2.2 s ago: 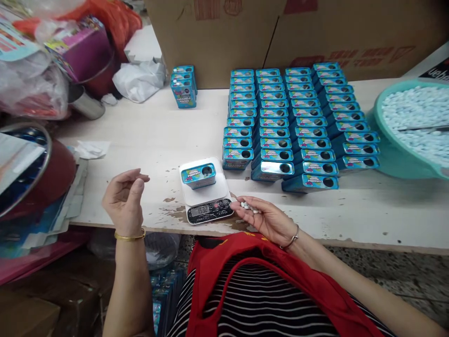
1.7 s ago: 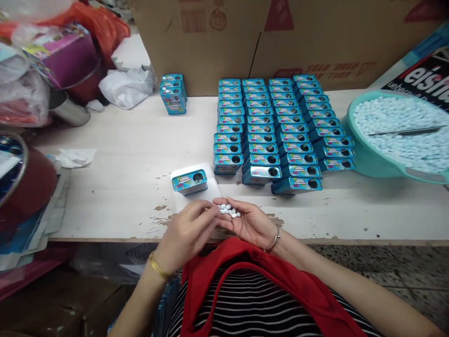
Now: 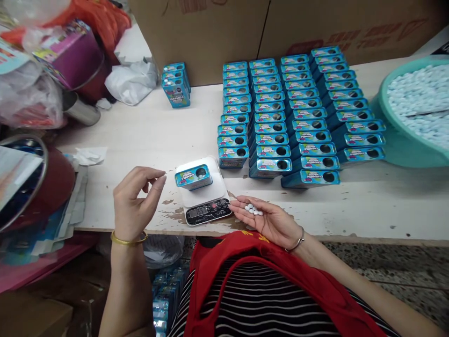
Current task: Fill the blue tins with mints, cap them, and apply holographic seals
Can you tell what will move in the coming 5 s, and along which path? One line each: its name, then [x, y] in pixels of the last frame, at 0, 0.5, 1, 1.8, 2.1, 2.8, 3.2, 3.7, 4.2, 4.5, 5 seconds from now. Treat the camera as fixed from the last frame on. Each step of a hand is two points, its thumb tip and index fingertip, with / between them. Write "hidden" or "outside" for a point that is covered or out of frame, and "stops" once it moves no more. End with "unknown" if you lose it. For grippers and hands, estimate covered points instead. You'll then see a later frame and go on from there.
blue mint tin: [194, 176] [194, 175] [213, 190] [265, 185] [270, 176] [268, 182] stops
blue mint tin: [177, 93] [177, 93] [177, 93] [177, 93] [177, 93] [175, 94] [198, 173] [174, 174] stops
handful of white mints: [253, 210] [252, 211] [245, 203] [268, 214] [272, 214] [266, 202] [244, 197] [222, 197] [214, 197] hidden hidden
left hand: [165, 179]/[167, 177] [201, 187]/[195, 166] [216, 200]/[226, 188] [268, 189]/[274, 175] [275, 183]/[278, 159] [178, 87]/[175, 91] [201, 174]/[196, 175] [148, 171]/[143, 168] [131, 188]/[129, 185] [141, 188]/[139, 177] [141, 198]/[143, 192]
right hand: [248, 201]/[239, 198] [246, 202]/[237, 200] [239, 192]/[232, 189] [263, 206]/[254, 202] [267, 203]/[258, 204] [264, 192]/[253, 195] [238, 190]/[235, 187] [215, 191]/[211, 191] [207, 191]/[206, 190] [189, 180]/[185, 181] [169, 172]/[166, 175]

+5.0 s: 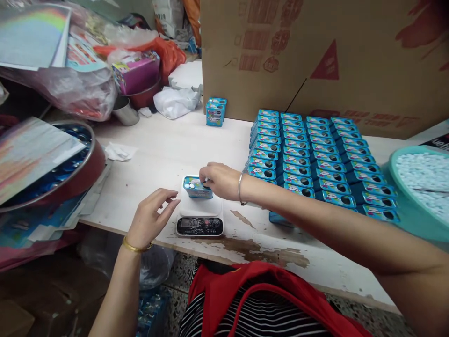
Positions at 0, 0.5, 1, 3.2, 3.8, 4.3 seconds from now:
blue mint tin: [215, 114] [215, 114] [215, 114] [213, 111] [206, 188] [200, 187]
left hand: [178, 201]/[179, 196] [172, 205]/[172, 202] [169, 204]/[170, 199] [219, 109]/[219, 107] [215, 190]/[209, 191] [171, 192]/[166, 185]
right hand: [207, 184]/[202, 186] [206, 177]/[202, 178] [227, 201]/[232, 196] [254, 224]/[248, 230] [261, 240]/[256, 244] [261, 247]/[257, 249]

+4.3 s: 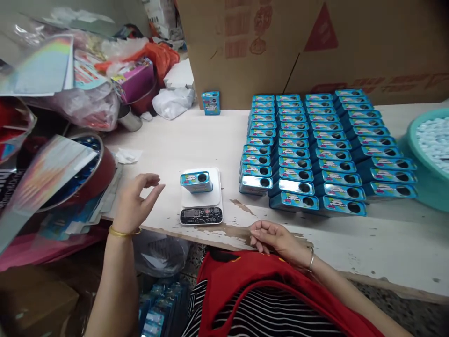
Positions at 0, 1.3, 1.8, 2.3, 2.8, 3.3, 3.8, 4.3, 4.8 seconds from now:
right hand: [251, 231]/[251, 233] outside outside [400, 89]/[407, 89] [198, 176]/[192, 177] [200, 174]/[196, 177] [207, 170]/[210, 166] [203, 176]/[200, 176] [199, 168]/[197, 170]

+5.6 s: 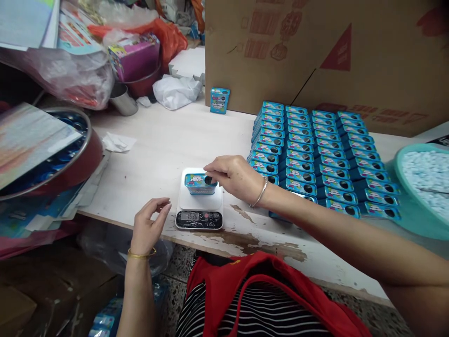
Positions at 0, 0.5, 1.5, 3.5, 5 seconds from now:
blue mint tin: [220, 100] [220, 100] [220, 100] [220, 101] [204, 184]
left hand: [170, 207]/[170, 202] [170, 204]/[169, 200] [183, 184]/[178, 167] [230, 100]/[217, 101] [152, 200]/[150, 197]
right hand: [208, 172]/[204, 181] [240, 225]/[237, 225] [246, 234]/[244, 237] [256, 219]/[245, 221] [223, 188]/[217, 191]

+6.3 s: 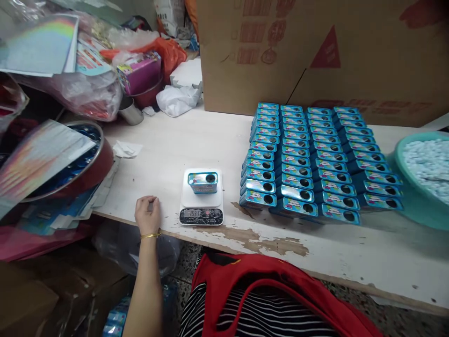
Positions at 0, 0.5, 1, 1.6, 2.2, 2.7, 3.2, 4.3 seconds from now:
blue mint tin: [203, 183] [203, 183] [203, 183] [203, 183] [203, 183] [203, 183] [203, 183] [326, 161]
left hand: [156, 199]/[157, 199] [158, 198]/[158, 199] [158, 198]/[158, 199] [156, 199]/[156, 200] [156, 200]/[157, 201] [156, 200]/[157, 200] [159, 198]/[158, 194] [399, 191]/[397, 159]

